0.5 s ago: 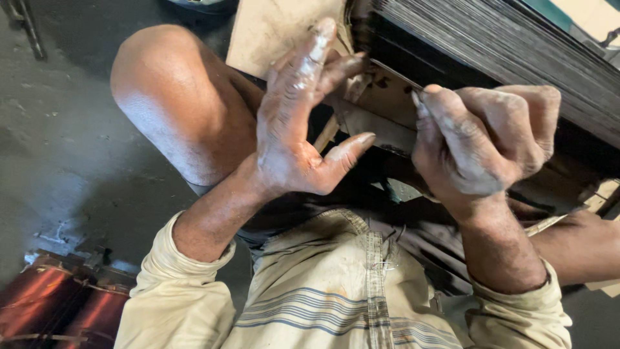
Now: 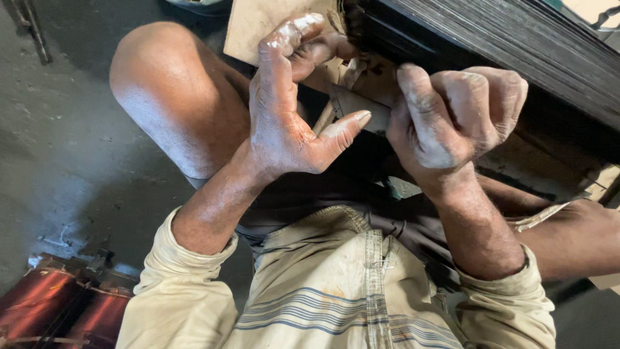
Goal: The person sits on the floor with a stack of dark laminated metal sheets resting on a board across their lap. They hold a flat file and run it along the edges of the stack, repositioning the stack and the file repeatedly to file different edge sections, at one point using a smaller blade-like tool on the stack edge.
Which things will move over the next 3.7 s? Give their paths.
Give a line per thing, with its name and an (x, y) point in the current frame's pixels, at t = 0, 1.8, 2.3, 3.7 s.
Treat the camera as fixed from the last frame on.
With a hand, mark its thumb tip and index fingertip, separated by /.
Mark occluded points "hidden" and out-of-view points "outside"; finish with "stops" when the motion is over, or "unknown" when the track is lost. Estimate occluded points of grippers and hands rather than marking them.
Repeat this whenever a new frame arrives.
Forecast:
left hand: (361, 115)/(304, 20) (363, 103)/(385, 108) (360, 99)/(384, 108) (396, 170)/(407, 137)
right hand: (418, 88)/(402, 74) (522, 173)/(526, 161) (537, 186)/(536, 163) (494, 208)/(539, 188)

